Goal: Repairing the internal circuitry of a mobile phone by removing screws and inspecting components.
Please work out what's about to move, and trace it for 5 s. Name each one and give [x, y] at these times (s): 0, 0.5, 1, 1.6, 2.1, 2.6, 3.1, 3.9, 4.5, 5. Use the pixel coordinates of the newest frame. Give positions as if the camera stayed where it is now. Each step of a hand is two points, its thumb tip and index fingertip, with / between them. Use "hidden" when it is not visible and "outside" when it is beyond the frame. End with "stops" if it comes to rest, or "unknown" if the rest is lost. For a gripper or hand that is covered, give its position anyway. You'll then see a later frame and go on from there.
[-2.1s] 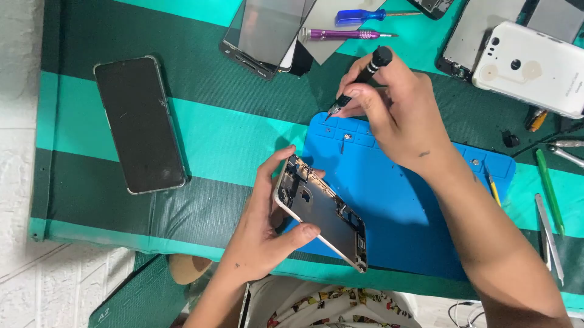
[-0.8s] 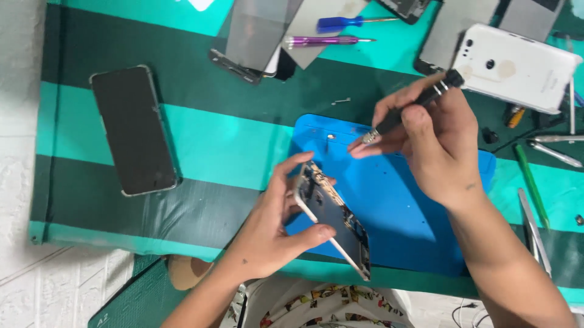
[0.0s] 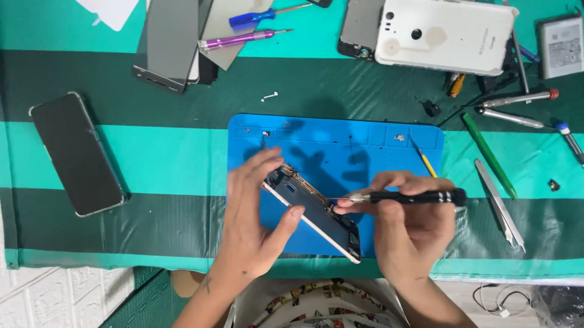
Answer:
gold phone rear housing: [312, 210] [325, 212] [320, 212] [321, 212] [323, 211] [323, 209] [319, 208] [325, 267] [329, 271] [338, 274]
black precision screwdriver: [401, 197] [395, 184] [394, 191] [399, 202] [398, 183] [403, 173] [423, 177] [390, 192] [376, 203] [375, 197]
left hand: [299, 208]/[283, 163] [321, 204]/[322, 194] [319, 198]/[321, 197] [320, 199]/[321, 199] [322, 199]/[326, 196] [324, 200]/[323, 181] [360, 278]/[308, 161] [339, 269]/[331, 254] [331, 272]/[307, 198] outside/[356, 275]
right hand: [390, 202]/[406, 190] [388, 185]/[396, 177] [388, 195]/[402, 183] [384, 205]/[403, 199] [378, 192]/[386, 180] [394, 180]/[399, 167] [423, 180]/[424, 173] [358, 213]/[368, 211] [338, 225]/[357, 221] [341, 221]/[359, 210]

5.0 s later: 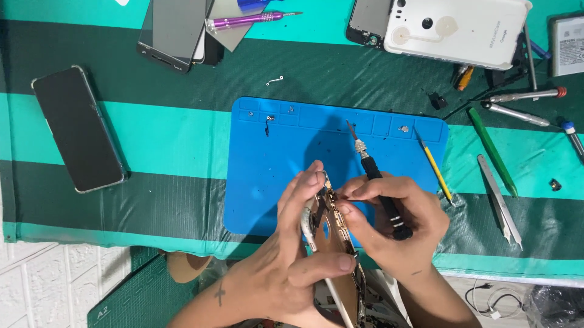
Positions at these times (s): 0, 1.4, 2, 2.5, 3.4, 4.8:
gold phone rear housing: [336, 257] [332, 276] [305, 273] [308, 261] outside outside
black precision screwdriver: [377, 182] [406, 207] [449, 269] outside outside outside
left hand: [358, 311]/[354, 257] outside/[351, 263] [378, 215]/[413, 171] [397, 223]/[441, 189] outside/[451, 303] outside
right hand: [341, 206]/[359, 195] [376, 226]/[391, 235] [395, 279]/[424, 295] outside outside outside

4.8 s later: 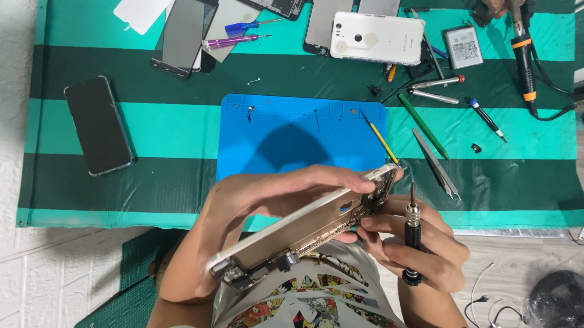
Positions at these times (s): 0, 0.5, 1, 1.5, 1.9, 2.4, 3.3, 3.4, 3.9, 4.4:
gold phone rear housing: [306, 229] [304, 212] [298, 202] [299, 225] [295, 233] [303, 228] [316, 203] [313, 212] [309, 214] [307, 206]
black precision screwdriver: [412, 234] [412, 229] [417, 235] [417, 255] [438, 255] [443, 193] [466, 197] [467, 200] [465, 200] [460, 194]
left hand: [203, 266]/[353, 186] [204, 245]/[368, 166] [186, 216]/[354, 160] [185, 261]/[364, 183] [175, 276]/[351, 193] [196, 254]/[347, 207] [333, 250]/[334, 249] [335, 255]/[338, 243] [338, 246]/[339, 240] [331, 244]/[338, 233]
right hand: [360, 238]/[390, 248] [357, 232]/[387, 244] [356, 237]/[389, 249] [365, 256]/[377, 255] [366, 248]/[401, 264] [382, 216]/[432, 221] [404, 218]/[455, 232] [402, 217]/[453, 236] [398, 220]/[447, 239] [398, 214]/[449, 228]

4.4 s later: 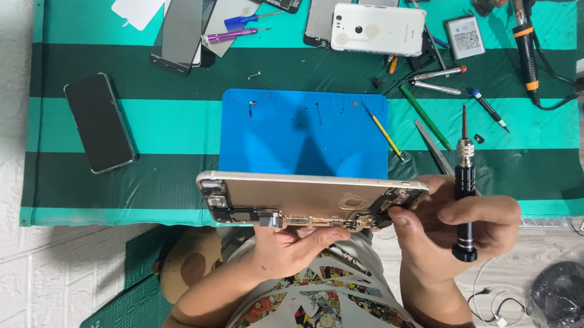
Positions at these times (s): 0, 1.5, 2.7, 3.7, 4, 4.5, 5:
gold phone rear housing: [310, 201] [140, 174] [146, 175] [142, 162] [173, 160] [242, 162] [290, 137]
black precision screwdriver: [465, 185] [317, 151] [303, 148] [313, 150] stops
left hand: [335, 240]/[342, 228] [205, 163]/[166, 149] [213, 175]/[172, 155] [210, 169]/[174, 149] [227, 176]/[191, 152] [277, 187]/[264, 167] [314, 173]/[318, 159]
right hand: [401, 208]/[453, 220] [317, 155]/[313, 146] [312, 157]/[303, 144] [235, 103]/[241, 103] [230, 102]/[244, 107] [259, 86]/[258, 85] [333, 80]/[330, 80]

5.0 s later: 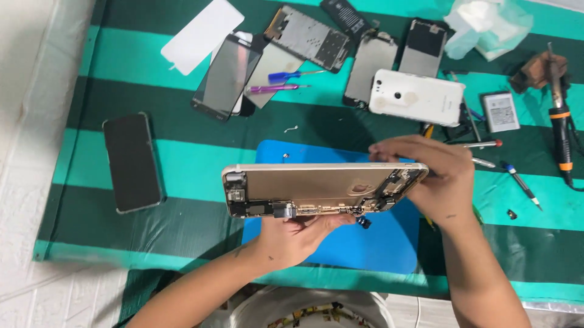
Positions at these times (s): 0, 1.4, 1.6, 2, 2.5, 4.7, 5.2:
gold phone rear housing: [319, 190] [302, 168] [307, 164] [310, 157] [306, 146] [317, 197] [334, 200]
left hand: [339, 227]/[349, 219] [332, 198]/[326, 186] [330, 198]/[331, 187] [335, 189]/[337, 178] [334, 171]/[332, 158] [317, 205]/[350, 215] [351, 213]/[360, 178]
right hand: [384, 157]/[377, 153] [380, 180]/[388, 172] [381, 179]/[386, 171] [375, 187]/[383, 178] [378, 186]/[387, 182] [377, 206]/[381, 196] [367, 209]/[372, 198]

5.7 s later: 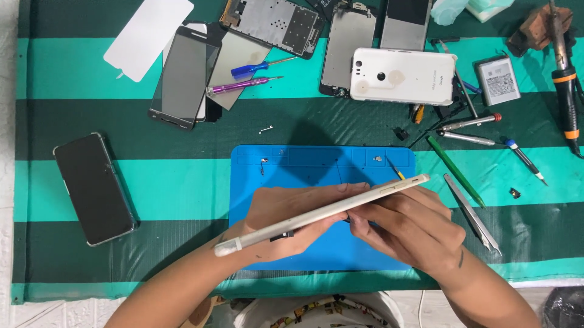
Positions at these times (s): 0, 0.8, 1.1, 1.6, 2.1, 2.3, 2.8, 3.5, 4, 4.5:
gold phone rear housing: [321, 214] [306, 195] [303, 204] [310, 203] [308, 194] [303, 189] [298, 168] [297, 156] [203, 98] [250, 112]
black precision screwdriver: [342, 214] [342, 214] [342, 214] [342, 214] [342, 214] [342, 214] [342, 214] [342, 214] [342, 214] [318, 206]
left hand: [336, 218]/[352, 193] [336, 209]/[340, 182] [336, 206]/[340, 186] [340, 210]/[340, 187] [340, 215]/[340, 195] [338, 218]/[347, 201] [333, 212]/[337, 186] [332, 202]/[335, 188] [276, 145]/[265, 172] [299, 161]/[302, 158]
right hand: [352, 218]/[356, 206] [353, 216]/[366, 204] [355, 221]/[377, 216] [356, 208]/[396, 200] [356, 207]/[393, 191] [384, 198]/[400, 190] [371, 205]/[379, 200] [361, 204]/[352, 191] [341, 185]/[335, 177] [322, 202]/[320, 197]

